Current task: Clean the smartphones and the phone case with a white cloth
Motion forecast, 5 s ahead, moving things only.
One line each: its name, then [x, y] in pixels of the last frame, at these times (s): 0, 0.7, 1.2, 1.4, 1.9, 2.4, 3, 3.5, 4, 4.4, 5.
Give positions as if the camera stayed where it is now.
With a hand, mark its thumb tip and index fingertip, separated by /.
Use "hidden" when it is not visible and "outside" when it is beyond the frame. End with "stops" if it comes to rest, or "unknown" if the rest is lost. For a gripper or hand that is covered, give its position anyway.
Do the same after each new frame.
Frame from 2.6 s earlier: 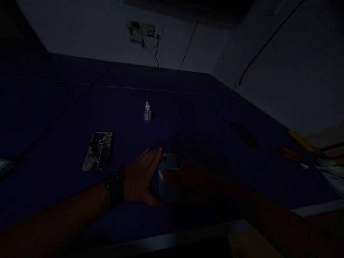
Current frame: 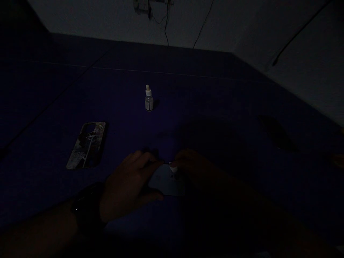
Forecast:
white cloth: [174, 168] [173, 166] [170, 170] [170, 178] [171, 179] [185, 177] [183, 167] [171, 181] [172, 169] [172, 173] [176, 178]
right hand: [183, 170]/[170, 170] [182, 167]/[172, 169] [176, 177]/[170, 178] [176, 184]/[175, 189] [184, 186]/[183, 194] [193, 181]/[184, 180] [192, 175]/[182, 175] [181, 185]/[173, 186] [178, 174]/[170, 173] [181, 179]/[173, 181] [184, 180]/[174, 180]

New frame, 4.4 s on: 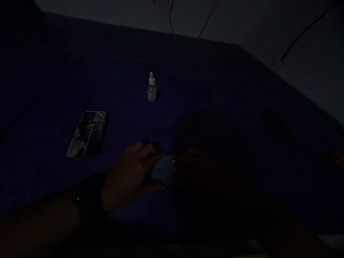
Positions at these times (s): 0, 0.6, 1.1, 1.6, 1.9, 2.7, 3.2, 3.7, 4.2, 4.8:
white cloth: [174, 165] [179, 169] [177, 158] [182, 164] [181, 157] [169, 168] [183, 160] [172, 165] [186, 167] [178, 156]
right hand: [183, 171]/[175, 172] [186, 171]/[176, 171] [186, 157]/[177, 160] [189, 169]/[180, 169] [191, 161]/[180, 160] [177, 173]/[172, 174] [187, 162]/[178, 163] [180, 169]/[172, 167] [194, 172]/[184, 173] [180, 157]/[174, 161]

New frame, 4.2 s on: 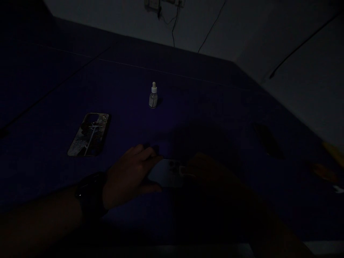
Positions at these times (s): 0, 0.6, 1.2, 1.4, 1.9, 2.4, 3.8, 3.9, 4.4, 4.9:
white cloth: [182, 171] [175, 160] [173, 167] [168, 169] [175, 160] [174, 176] [175, 161] [169, 161] [168, 175] [167, 174]
right hand: [189, 175]/[180, 176] [177, 161]/[171, 164] [179, 169]/[173, 172] [176, 171]/[171, 173] [183, 161]/[175, 166] [179, 179]/[174, 183] [181, 160]/[175, 164] [178, 159]/[171, 163] [175, 171]/[170, 174] [177, 173]/[173, 178]

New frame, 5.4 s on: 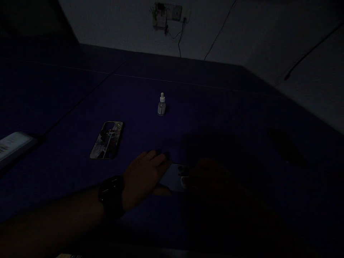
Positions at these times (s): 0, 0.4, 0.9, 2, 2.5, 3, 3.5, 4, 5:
patterned phone case: [107, 140] [107, 140] [107, 140] [109, 134] [105, 137] [106, 138] [107, 139] [107, 138] [126, 146]
white cloth: [183, 182] [190, 170] [187, 168] [231, 151] [229, 148] [204, 129] [178, 106] [172, 117] [176, 117]
left hand: [168, 196]/[171, 164] [166, 195]/[170, 165] [168, 195]/[171, 166] [121, 135]/[110, 130] [111, 141]/[108, 133] [113, 143]/[105, 129] [113, 145]/[106, 128] [113, 145]/[107, 128] [118, 162]/[126, 128]
right hand: [190, 184]/[187, 187] [194, 174]/[188, 174] [190, 171]/[184, 172] [204, 181]/[200, 159] [225, 151]/[225, 140] [202, 125]/[205, 119] [184, 107]/[185, 103] [173, 117]/[172, 112] [209, 144]/[202, 137]

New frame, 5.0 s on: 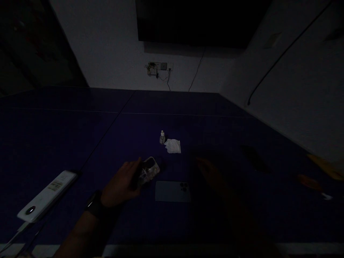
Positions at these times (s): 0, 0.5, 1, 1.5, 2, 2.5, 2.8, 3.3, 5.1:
blue smartphone: [173, 191] [173, 191] [177, 192] [180, 189] [177, 186] [177, 181] [180, 180] [179, 185] [173, 168]
patterned phone case: [145, 173] [176, 190] [176, 191] [180, 188] [176, 184] [177, 180] [180, 180] [179, 185] [173, 168]
left hand: [139, 184]/[143, 159] [167, 204]/[182, 177] [167, 206]/[177, 169] [176, 210]/[176, 168] [180, 198]/[174, 170] [178, 186]/[172, 164] [181, 189]/[166, 162] [179, 193]/[178, 185] [175, 183]/[176, 184]
right hand: [199, 163]/[194, 159] [201, 180]/[195, 178] [197, 184]/[193, 181] [187, 190]/[180, 175] [180, 176]/[177, 170] [175, 178]/[180, 163] [181, 172]/[177, 163] [191, 170]/[182, 169] [176, 182]/[175, 193]

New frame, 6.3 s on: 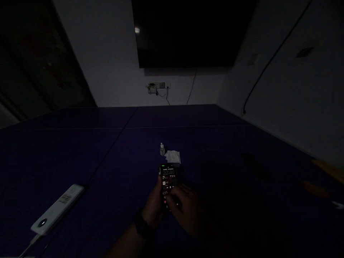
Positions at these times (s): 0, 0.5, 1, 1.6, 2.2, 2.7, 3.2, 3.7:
blue smartphone: [170, 187] [170, 194] [169, 195] [170, 195] [170, 195] [166, 192] [169, 192] [169, 194]
patterned phone case: [170, 187] [170, 194] [169, 195] [170, 195] [170, 195] [166, 192] [169, 192] [169, 194]
left hand: [160, 177]/[176, 182] [164, 181]/[169, 179] [169, 184]/[165, 184] [147, 173]/[146, 166] [153, 184]/[154, 183] [155, 179]/[169, 184] [161, 178]/[170, 183] [166, 180]/[170, 184]
right hand: [170, 197]/[170, 200] [173, 184]/[171, 178] unknown

